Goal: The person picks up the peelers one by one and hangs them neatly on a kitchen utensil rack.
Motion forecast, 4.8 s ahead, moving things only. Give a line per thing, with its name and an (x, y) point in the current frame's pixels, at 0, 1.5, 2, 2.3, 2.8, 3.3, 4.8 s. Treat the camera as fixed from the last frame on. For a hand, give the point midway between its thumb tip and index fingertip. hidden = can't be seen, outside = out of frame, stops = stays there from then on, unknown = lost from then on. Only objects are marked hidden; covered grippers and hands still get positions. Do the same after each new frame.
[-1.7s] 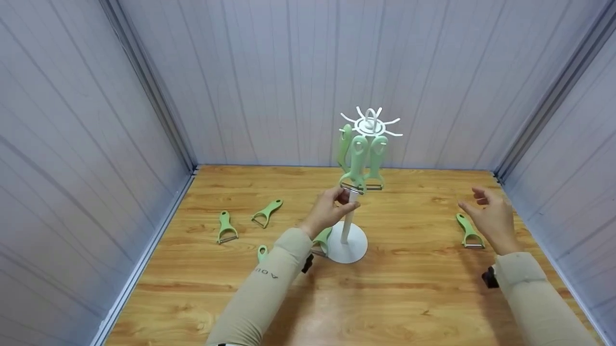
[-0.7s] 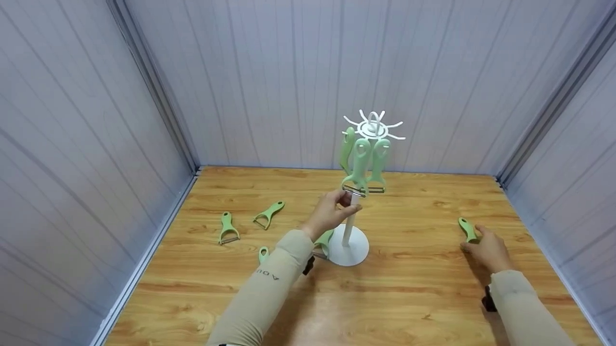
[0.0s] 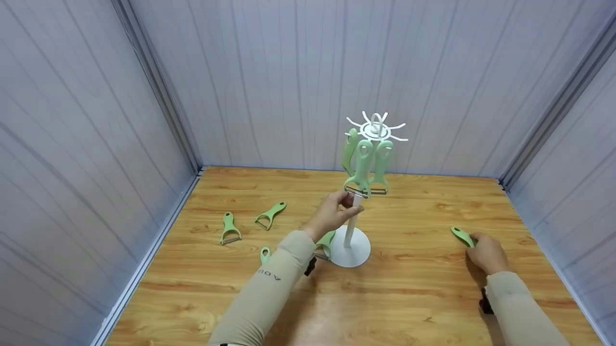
green vegetable peeler: (466, 238) (455, 208) (447, 193) (442, 184) (435, 173) (430, 163) (397, 152)
right hand: (468, 240) (452, 209) (445, 193) (439, 185) (432, 176) (428, 167) (394, 152)

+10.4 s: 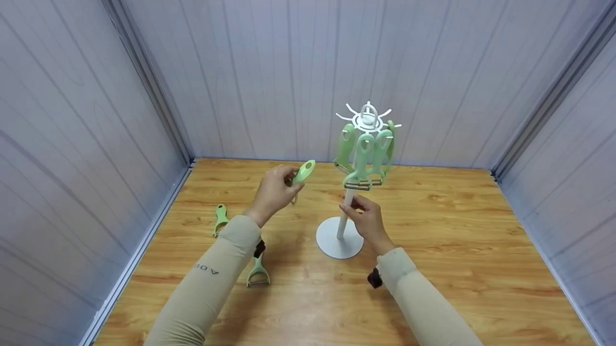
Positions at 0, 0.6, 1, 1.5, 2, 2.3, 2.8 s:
green vegetable peeler: (300, 178) (299, 151) (299, 138) (308, 125) (318, 125) (324, 129) (332, 134)
left hand: (300, 176) (297, 151) (298, 138) (306, 126) (316, 126) (322, 129) (330, 134)

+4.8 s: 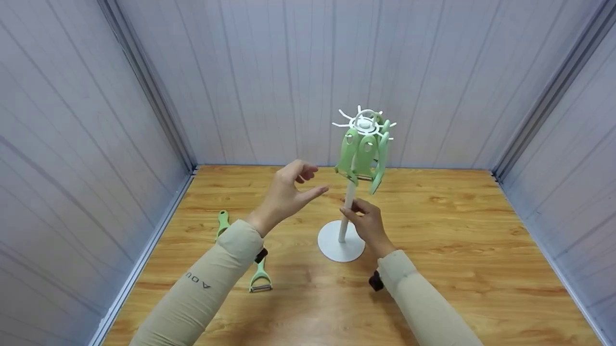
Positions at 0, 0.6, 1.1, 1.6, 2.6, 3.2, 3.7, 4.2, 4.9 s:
pale green vegetable peeler: (261, 273) (261, 273) (261, 273) (261, 273) (261, 268) (267, 263) (268, 261) (268, 260) (272, 233)
left hand: (320, 180) (303, 205) (286, 225) (276, 239) (262, 252) (268, 253) (264, 260) (263, 260) (270, 232)

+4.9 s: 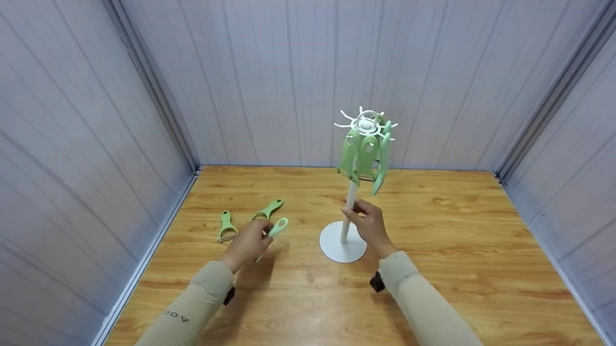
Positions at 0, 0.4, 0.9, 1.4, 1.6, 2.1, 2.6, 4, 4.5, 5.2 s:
pale green vegetable peeler: (273, 233) (278, 221) (285, 209) (291, 198) (293, 193) (298, 180) (300, 170) (318, 147) (326, 139) (337, 145)
left hand: (272, 232) (278, 221) (285, 210) (290, 198) (292, 195) (296, 182) (298, 171) (316, 148) (325, 141) (336, 144)

